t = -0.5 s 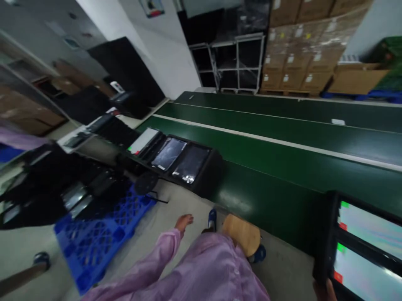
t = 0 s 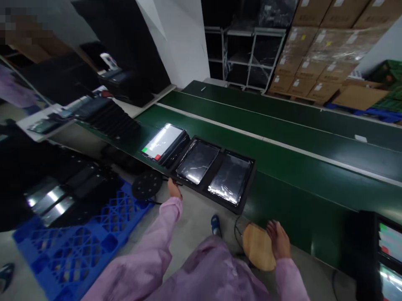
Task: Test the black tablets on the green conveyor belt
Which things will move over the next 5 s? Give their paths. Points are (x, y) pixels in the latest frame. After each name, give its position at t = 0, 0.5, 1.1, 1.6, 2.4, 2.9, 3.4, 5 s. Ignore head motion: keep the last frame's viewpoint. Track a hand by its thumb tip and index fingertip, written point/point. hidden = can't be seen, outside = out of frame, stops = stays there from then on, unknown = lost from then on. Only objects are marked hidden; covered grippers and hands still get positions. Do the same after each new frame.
black tray with two film-covered tablets: (214, 171) (214, 171) (215, 167) (212, 169) (208, 166) (207, 161) stops
left hand: (169, 178)/(175, 175) (167, 171)/(172, 170) (171, 169)/(171, 168) (219, 152)/(221, 149) (183, 162)/(180, 151) (191, 175)/(197, 166) (181, 169)/(181, 156) unknown
right hand: (278, 220)/(274, 221) (245, 185)/(250, 181) (246, 182)/(254, 176) (240, 164)/(250, 165) (235, 184)/(254, 183) (230, 189)/(241, 183) (231, 190)/(238, 184) unknown

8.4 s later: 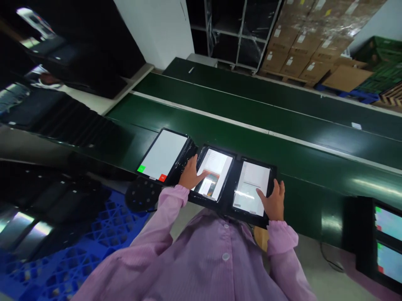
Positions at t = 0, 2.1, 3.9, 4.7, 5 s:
left hand: (206, 172)/(195, 155) (197, 191)/(188, 170) unknown
right hand: (257, 188)/(274, 180) (264, 182)/(276, 175) (270, 176)/(273, 173) unknown

